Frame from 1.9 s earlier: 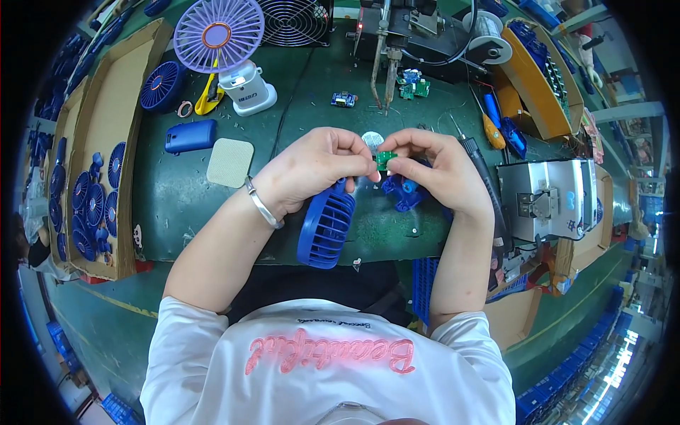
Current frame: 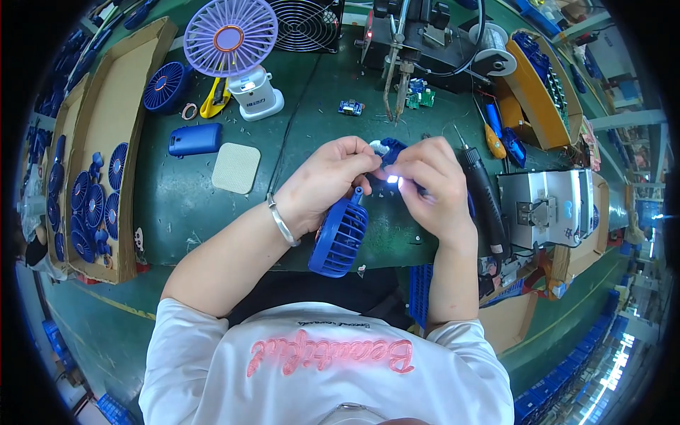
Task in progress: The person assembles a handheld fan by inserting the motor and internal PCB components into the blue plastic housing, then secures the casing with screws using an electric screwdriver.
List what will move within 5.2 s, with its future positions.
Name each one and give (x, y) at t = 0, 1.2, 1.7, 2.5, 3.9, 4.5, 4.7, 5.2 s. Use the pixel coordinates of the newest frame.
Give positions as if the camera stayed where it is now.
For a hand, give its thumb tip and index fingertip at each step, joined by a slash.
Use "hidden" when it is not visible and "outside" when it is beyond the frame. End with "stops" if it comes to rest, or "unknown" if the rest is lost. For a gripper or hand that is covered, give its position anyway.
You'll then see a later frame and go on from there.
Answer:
partly assembled blue fan with wired green circuit board: (356, 210) (359, 206) (344, 198) (375, 196) (375, 186) (378, 180) stops
left hand: (381, 160)/(376, 163) (377, 151)/(374, 154) (359, 147)/(355, 151) (384, 158)/(377, 158) (382, 140)/(381, 142) (385, 130)/(383, 130) stops
right hand: (407, 177)/(399, 171) (389, 170)/(385, 151) (394, 166)/(393, 148) (403, 156)/(408, 134) (404, 151)/(410, 129) (407, 143)/(415, 121) stops

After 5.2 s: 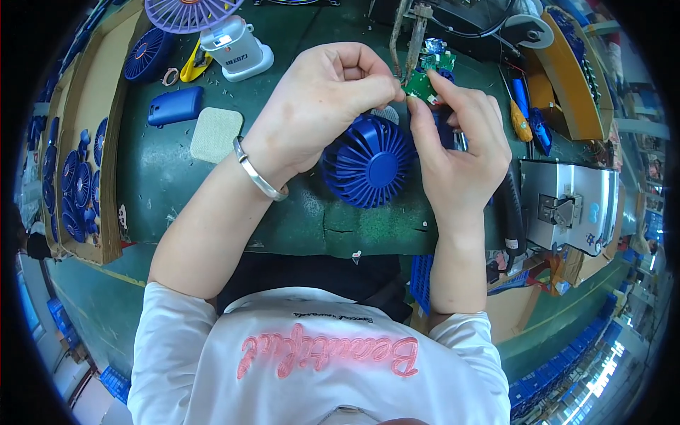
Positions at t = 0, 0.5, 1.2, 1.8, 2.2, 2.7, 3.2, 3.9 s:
partly assembled blue fan with wired green circuit board: (381, 149) (381, 149) (381, 149) (384, 157) (384, 160) (387, 162) (387, 164) (384, 168)
left hand: (393, 89)/(392, 87) (396, 90)/(395, 88) (396, 89)/(395, 90) (394, 101)/(392, 100) (395, 112)/(393, 108) (390, 114)/(386, 113) (373, 99)/(373, 97) (379, 104)/(379, 104)
right hand: (423, 105)/(433, 76) (421, 107)/(436, 81) (424, 106)/(435, 80) (418, 118)/(430, 92) (418, 123)/(428, 95) (416, 126)/(425, 99) (411, 135)/(418, 112) (412, 140)/(417, 116)

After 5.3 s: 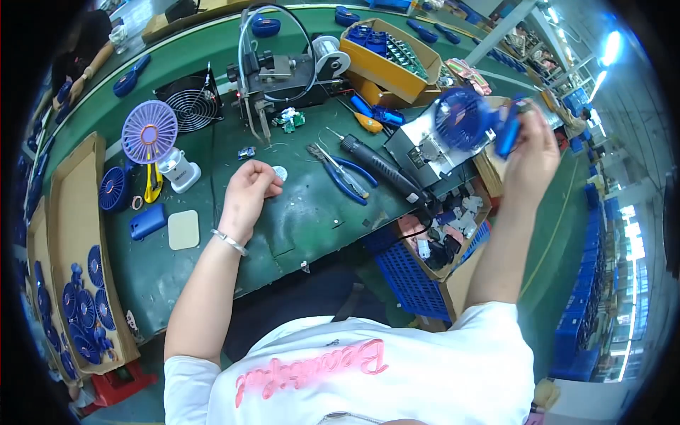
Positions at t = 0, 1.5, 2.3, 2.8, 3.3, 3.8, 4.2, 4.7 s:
partly assembled blue fan with wired green circuit board: (478, 121) hidden hidden hidden hidden (499, 136) stops
blue handheld fan with copper ring: hidden (53, 289) (44, 290) (31, 273) (210, 250) (278, 216) (311, 198) (324, 214)
left hand: (270, 171)/(272, 174) (44, 316)/(46, 317) (38, 272)/(48, 290) unknown
right hand: (526, 116)/(526, 103) (291, 249)/(278, 250) (294, 254)/(278, 253) (283, 248)/(270, 248) (256, 298)/(244, 272) (377, 217)/(349, 226) (434, 200)/(402, 198) (456, 195)/(440, 185)

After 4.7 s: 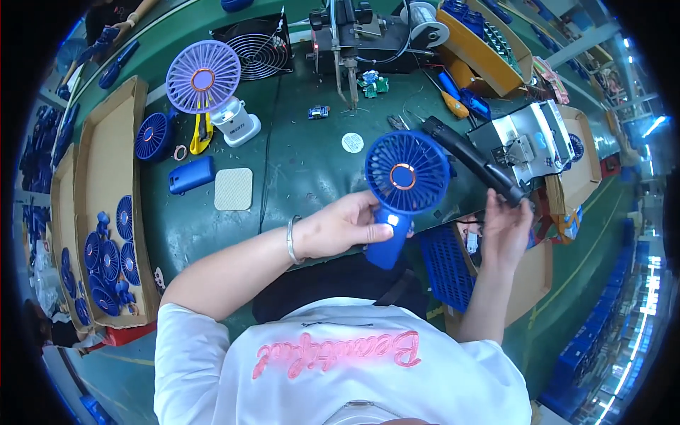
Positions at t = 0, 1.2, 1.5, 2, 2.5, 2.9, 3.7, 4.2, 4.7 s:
blue handheld fan with copper ring: (401, 194) (388, 200) (389, 201) (389, 203) (389, 204) (386, 200) (378, 195) (359, 191) (353, 185)
black electric screwdriver: (474, 161) (510, 265) (484, 260) (482, 257) (494, 269) (503, 281) (504, 275) (518, 288) (498, 288)
left hand: (395, 232)/(407, 206) (399, 237)/(403, 225) (399, 239)/(406, 229) (398, 238)/(404, 231) (398, 233)/(400, 231) (396, 237)/(403, 226) (396, 244)/(401, 222) (395, 242)/(398, 205) (391, 233)/(394, 200)
right hand: (526, 200)/(513, 185) (577, 313)/(553, 233) (548, 312)/(503, 224) (541, 319)/(493, 231) (538, 337)/(512, 241) (553, 337)/(531, 249) (536, 288)/(523, 259) (551, 342)/(549, 277) (531, 328)/(531, 284)

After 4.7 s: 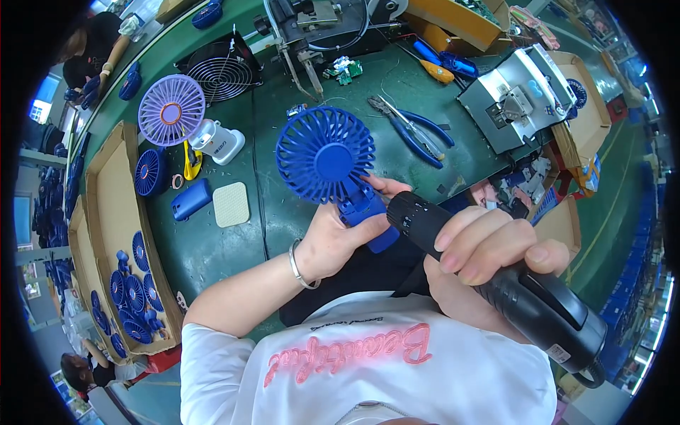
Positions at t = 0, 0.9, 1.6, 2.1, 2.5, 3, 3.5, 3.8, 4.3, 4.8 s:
blue handheld fan with copper ring: (339, 177) (340, 174) (385, 209) (283, 206) (289, 222) (321, 227) (272, 241) (279, 239) (285, 228) (266, 226)
black electric screwdriver: (497, 271) (526, 249) (442, 117) stops
blue plastic fan handle cover: hidden hidden hidden hidden hidden hidden (337, 179) (323, 178) stops
left hand: (387, 220)/(385, 184) (388, 218)/(387, 183) (397, 249)/(408, 200) (281, 230)/(307, 192) (311, 230)/(313, 217) (343, 239)/(339, 222) (269, 241)/(284, 221) (285, 248)/(288, 218) (316, 252)/(313, 223) (280, 242)/(296, 219)
right hand: (545, 313)/(538, 261) (568, 296)/(564, 226) (467, 141)/(445, 150) (315, 246)/(316, 191) (328, 255)/(329, 223) (352, 256)/(352, 230) (341, 191)/(351, 146) (321, 250)/(312, 205) (326, 248)/(318, 210) (343, 193)/(339, 181)

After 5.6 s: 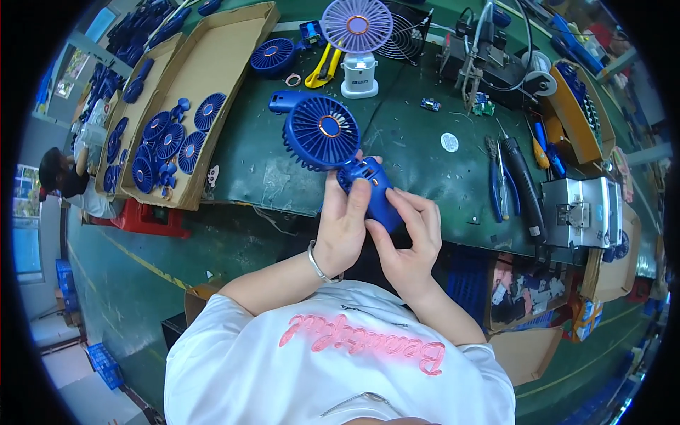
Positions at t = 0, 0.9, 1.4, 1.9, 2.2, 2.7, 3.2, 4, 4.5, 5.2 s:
blue handheld fan with copper ring: (338, 155) (376, 166) (384, 175) (373, 182) (376, 186) (388, 187) (386, 188) (396, 189) (396, 188) (380, 184)
black electric screwdriver: (524, 187) (524, 187) (527, 189) (534, 256) (515, 227) (497, 263) (487, 260) (468, 282) (460, 269) (495, 291)
left hand: (356, 179)/(360, 155) (394, 205)/(395, 171) (395, 213)/(402, 179) (387, 225)/(400, 194) (399, 222)/(409, 205) (409, 219)/(415, 209) (407, 221)/(412, 210) (410, 222)/(416, 213) (411, 223)/(416, 210) (401, 227)/(408, 201)
right hand: (374, 223)/(392, 193) (547, 232)/(526, 214) (557, 242)/(545, 225) (616, 293)/(604, 240) (579, 231)/(480, 182) (554, 327)/(527, 235) (538, 328)/(495, 249) (529, 328)/(498, 290) (514, 312)/(478, 271) (540, 373)/(529, 276)

